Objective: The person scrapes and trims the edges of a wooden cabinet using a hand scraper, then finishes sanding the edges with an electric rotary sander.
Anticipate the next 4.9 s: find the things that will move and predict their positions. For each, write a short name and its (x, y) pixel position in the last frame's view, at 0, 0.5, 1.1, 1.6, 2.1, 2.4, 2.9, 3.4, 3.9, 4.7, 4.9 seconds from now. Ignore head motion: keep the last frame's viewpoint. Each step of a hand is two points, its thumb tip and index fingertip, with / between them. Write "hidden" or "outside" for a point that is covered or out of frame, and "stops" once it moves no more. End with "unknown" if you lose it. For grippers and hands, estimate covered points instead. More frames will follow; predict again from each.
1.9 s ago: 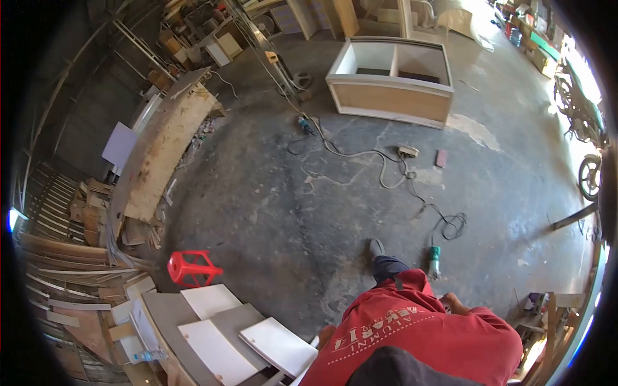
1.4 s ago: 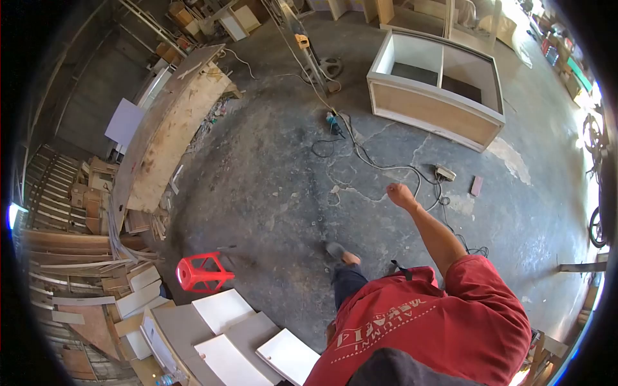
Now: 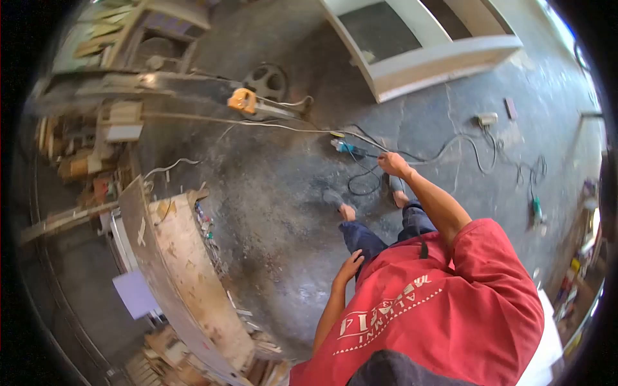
teal electric rotary sander with yellow pad: (346, 148) (346, 148) (342, 140) (317, 150) (300, 158) (288, 165) (301, 177) (307, 69) (405, 8) outside outside
left hand: (363, 257)/(359, 248) (343, 231)/(330, 219) (338, 223)/(332, 217) (321, 168)/(319, 172) (294, 145)/(288, 146) (294, 146)/(287, 147) (301, 147)/(308, 148) (294, 99)/(309, 113) (340, 9)/(350, 5) outside outside
right hand: (379, 163)/(380, 163) (387, 203)/(390, 204) (339, 198)/(339, 203) (310, 163)/(306, 176) (268, 149)/(269, 173) (233, 200)/(240, 237) (453, 256)/(449, 263) (378, 82)/(351, 99) outside outside outside

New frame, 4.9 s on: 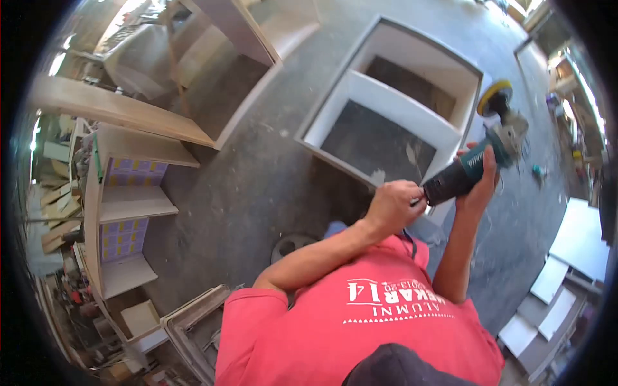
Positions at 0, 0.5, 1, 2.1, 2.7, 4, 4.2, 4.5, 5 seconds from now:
teal electric rotary sander with yellow pad: (478, 160) (433, 148) (373, 169) (331, 149) (312, 141) (321, 151) (340, 160) (334, 159) (314, 143)
left hand: (422, 201)/(421, 198) (375, 171)/(378, 167) (308, 152)/(313, 143) (276, 157)/(285, 149) (265, 154)/(270, 143) stops
right hand: (490, 150)/(479, 145) (440, 138)/(436, 141) (377, 161)/(378, 168) (323, 145)/(332, 152) (303, 138)/(316, 143) (312, 147)/(325, 155) (329, 156)/(342, 164) (325, 156)/(337, 163) (305, 140)/(317, 147)

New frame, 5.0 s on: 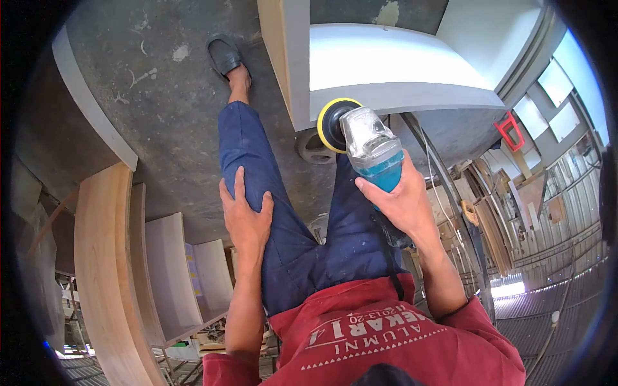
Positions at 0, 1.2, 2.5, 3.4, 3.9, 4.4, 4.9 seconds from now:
teal electric rotary sander with yellow pad: (378, 162) (435, 152) (415, 165) (485, 140) (506, 135) (417, 160) (371, 164)
left hand: (266, 194)/(239, 167) (280, 189)/(256, 163) (291, 200)/(280, 173) (303, 186)/(295, 164) (304, 186)/(295, 165) (278, 194)/(267, 172) (257, 197)/(247, 175)
right hand: (361, 180)/(384, 159) (422, 163)/(434, 148) (405, 179)/(422, 159) (479, 144)/(479, 136) (500, 135)/(498, 135) (402, 176)/(419, 154) (355, 182)/(380, 160)

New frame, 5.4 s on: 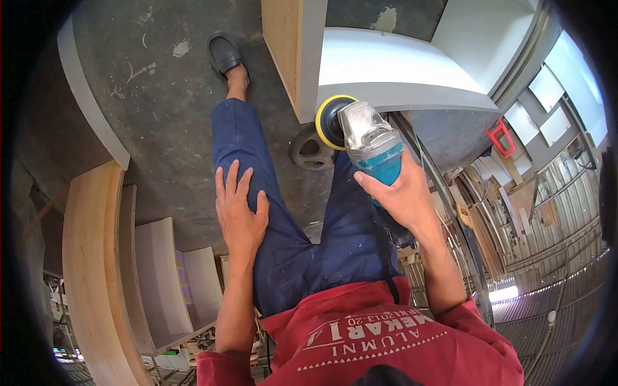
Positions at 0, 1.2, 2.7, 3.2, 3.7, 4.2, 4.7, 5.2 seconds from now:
teal electric rotary sander with yellow pad: (377, 157) (390, 159) (486, 160) (448, 161) (390, 157) (384, 155) (446, 144) (484, 140)
left hand: (258, 193)/(250, 170) (264, 191)/(255, 168) (351, 141)/(346, 108) (328, 184)/(318, 159) (301, 202)/(280, 174) (296, 200)/(276, 170) (321, 187)/(299, 158) (363, 174)/(345, 148)
right hand: (360, 174)/(383, 152) (377, 175)/(398, 155) (480, 166)/(480, 151) (438, 175)/(445, 152) (376, 174)/(392, 148) (371, 172)/(389, 151) (437, 154)/(445, 142) (481, 144)/(483, 139)

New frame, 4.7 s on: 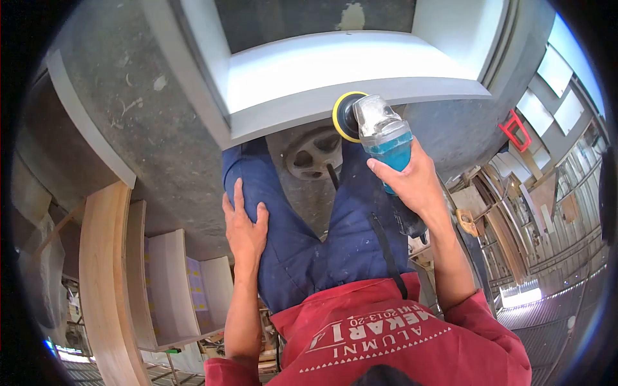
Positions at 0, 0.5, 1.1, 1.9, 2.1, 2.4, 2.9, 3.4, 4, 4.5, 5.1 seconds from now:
teal electric rotary sander with yellow pad: (389, 148) (464, 134) (470, 141) (371, 153) (397, 145) (446, 137) (497, 126) (464, 133) (364, 147) (433, 136) (489, 124)
left hand: (261, 205)/(238, 179) (308, 189)/(282, 164) (381, 148)/(387, 124) (274, 201)/(250, 177) (276, 201)/(252, 177) (293, 195)/(268, 171) (325, 185)/(300, 163) (305, 187)/(279, 166) (255, 201)/(233, 177) (272, 196)/(248, 171) (334, 158)/(318, 125)
right hand: (373, 161)/(393, 144) (457, 140)/(464, 132) (462, 148)/(469, 136) (362, 171)/(388, 154) (387, 161)/(408, 146) (438, 146)/(448, 137) (493, 129)/(493, 126) (459, 145)/(464, 130) (351, 167)/(376, 148) (421, 145)/(432, 137) (485, 128)/(485, 124)

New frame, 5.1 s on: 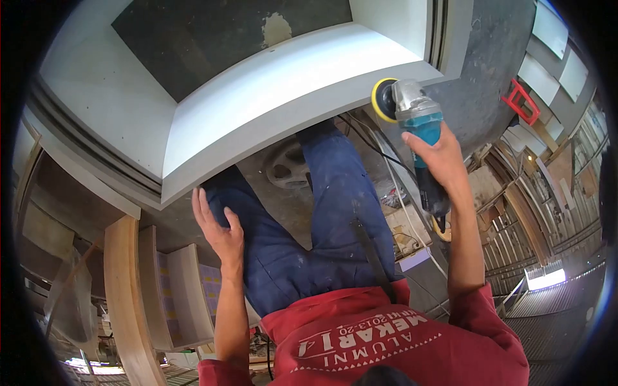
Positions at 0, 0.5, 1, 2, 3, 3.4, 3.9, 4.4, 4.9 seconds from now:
teal electric rotary sander with yellow pad: (420, 124) (427, 140) (292, 189) (210, 218) (198, 225) (238, 204) (357, 154) (436, 133) (446, 139)
left hand: (228, 207)/(201, 188) (237, 187)/(223, 159) (171, 206)/(161, 191) (68, 122)/(47, 129) (67, 125)/(47, 131) (64, 124)/(49, 127) (70, 118)/(47, 136) (67, 119)/(45, 137) (129, 123)/(94, 123)
right hand: (407, 134)/(420, 125) (410, 153)/(421, 134) (278, 210)/(299, 181) (204, 236)/(223, 218) (194, 241)/(212, 225) (225, 221)/(249, 203) (336, 170)/(360, 153) (420, 144)/(434, 133) (437, 150)/(452, 144)

